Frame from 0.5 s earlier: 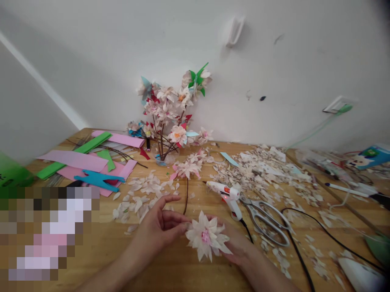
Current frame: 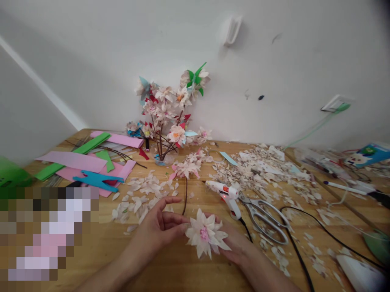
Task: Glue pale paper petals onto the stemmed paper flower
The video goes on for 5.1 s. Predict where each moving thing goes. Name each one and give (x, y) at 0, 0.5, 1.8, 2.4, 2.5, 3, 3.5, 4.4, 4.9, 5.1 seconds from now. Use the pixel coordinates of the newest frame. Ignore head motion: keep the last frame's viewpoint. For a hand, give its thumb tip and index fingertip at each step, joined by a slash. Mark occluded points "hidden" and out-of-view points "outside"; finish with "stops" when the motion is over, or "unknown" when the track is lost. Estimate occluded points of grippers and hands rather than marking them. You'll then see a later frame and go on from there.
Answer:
pale paper flower head with pink center: (205, 234) hidden (200, 237) (205, 231) (205, 230) (203, 231) (200, 229) (193, 234) (189, 240) (188, 243)
left hand: (189, 224)/(179, 202) (182, 211)/(180, 198) (174, 220)/(179, 192) (170, 256)/(194, 213) (169, 254)/(186, 206) (168, 253)/(189, 208) (166, 243)/(179, 199) (89, 163)/(117, 155) unknown

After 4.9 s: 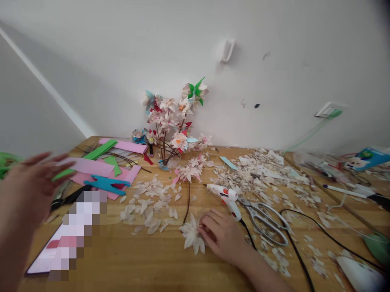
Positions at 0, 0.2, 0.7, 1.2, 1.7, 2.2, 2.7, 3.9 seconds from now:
pale paper petal: hidden hidden hidden hidden hidden (164, 218) (168, 221) (174, 227)
right hand: (201, 225)/(202, 230) (205, 224)/(202, 224) (217, 205)/(217, 197) (237, 212)/(237, 210) (253, 213)/(256, 209) (220, 207)/(222, 198) (242, 202)/(259, 190) (173, 223)/(180, 210)

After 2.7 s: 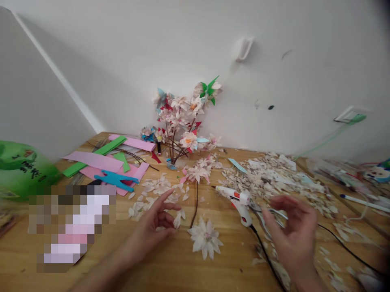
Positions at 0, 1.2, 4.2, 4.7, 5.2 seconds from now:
pale paper petal: (177, 221) (185, 228) hidden hidden hidden
left hand: (176, 229)/(172, 191) (178, 239)/(178, 203) (144, 188)/(146, 184) (155, 198)/(153, 193) (150, 192)/(148, 189)
right hand: (256, 207)/(275, 195) (184, 224)/(190, 210) unknown

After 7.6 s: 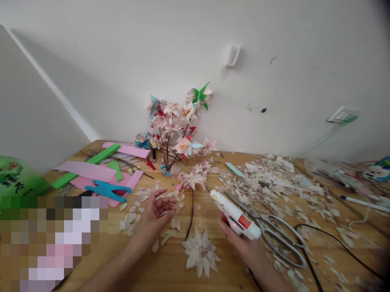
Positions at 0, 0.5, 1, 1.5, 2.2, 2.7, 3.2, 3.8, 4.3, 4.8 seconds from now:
white hot glue gun: (235, 216) (235, 216) (224, 220) (226, 217) (224, 216) (222, 218) (223, 217) (223, 216) (232, 216) (237, 232)
pale paper petal: (176, 208) (188, 223) (201, 233) (198, 228) (200, 240) (201, 244) (202, 245) (200, 244) (197, 232) (185, 211)
left hand: (177, 208)/(165, 192) (187, 219)/(177, 201) (205, 242)/(191, 212) (197, 227)/(187, 206) (193, 238)/(190, 206) (202, 237)/(193, 213) (200, 241)/(194, 218) (199, 239)/(196, 219) (194, 229)/(187, 208) (182, 211)/(169, 199)
right hand: (220, 221)/(222, 218) (215, 229)/(216, 220) (203, 232)/(206, 222) (206, 233)/(206, 222) (210, 242)/(208, 223) (204, 243)/(204, 225) (209, 243)/(205, 226) (211, 243)/(206, 228) (217, 228)/(214, 222) (227, 241)/(234, 257)

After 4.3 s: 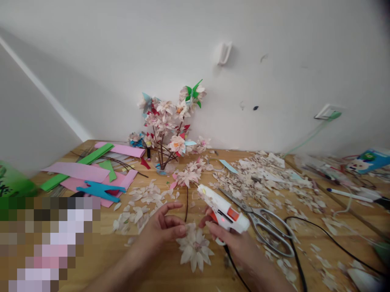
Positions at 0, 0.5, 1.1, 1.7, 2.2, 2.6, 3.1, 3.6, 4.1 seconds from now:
pale paper flower head with pink center: (195, 247) (195, 247) (195, 247) (195, 247) (195, 247) (195, 247) (195, 247) (195, 247) (189, 252)
white hot glue gun: (224, 211) (229, 226) (227, 228) (227, 228) (227, 228) (228, 230) (227, 230) (232, 216) (234, 220)
pale paper petal: (190, 229) (178, 209) (181, 214) (181, 213) (182, 216) (181, 215) (180, 215) (176, 212) (171, 213)
left hand: (187, 226)/(181, 206) (175, 209)/(162, 197) (178, 214)/(165, 200) (178, 214)/(165, 201) (178, 216)/(166, 202) (177, 215)/(165, 202) (178, 215)/(165, 202) (173, 211)/(164, 194) (166, 217)/(160, 195)
right hand: (209, 224)/(206, 217) (218, 235)/(225, 250) (214, 238)/(211, 228) (215, 239)/(212, 229) (216, 241)/(212, 231) (217, 244)/(211, 233) (217, 241)/(211, 229) (225, 222)/(227, 219) (207, 248)/(204, 240)

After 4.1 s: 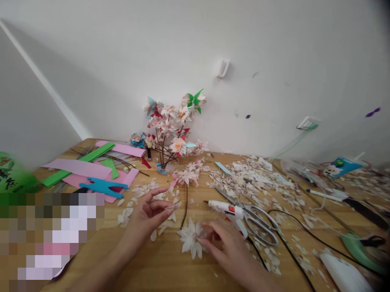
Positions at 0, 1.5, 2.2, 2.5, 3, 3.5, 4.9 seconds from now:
pale paper flower head with pink center: (192, 238) (197, 251) (196, 247) (194, 241) (194, 236) (196, 240) (193, 241)
left hand: (173, 208)/(166, 190) (179, 246)/(211, 234) (172, 261)/(203, 228) (168, 248)/(195, 225) (168, 245)/(191, 220) (172, 242)/(199, 228) (171, 246)/(196, 224)
right hand: (206, 237)/(204, 229) (204, 250)/(198, 243) (197, 240)/(198, 235) (197, 236)/(199, 232) (198, 231)/(200, 228) (198, 226)/(202, 226) (196, 234)/(200, 231)

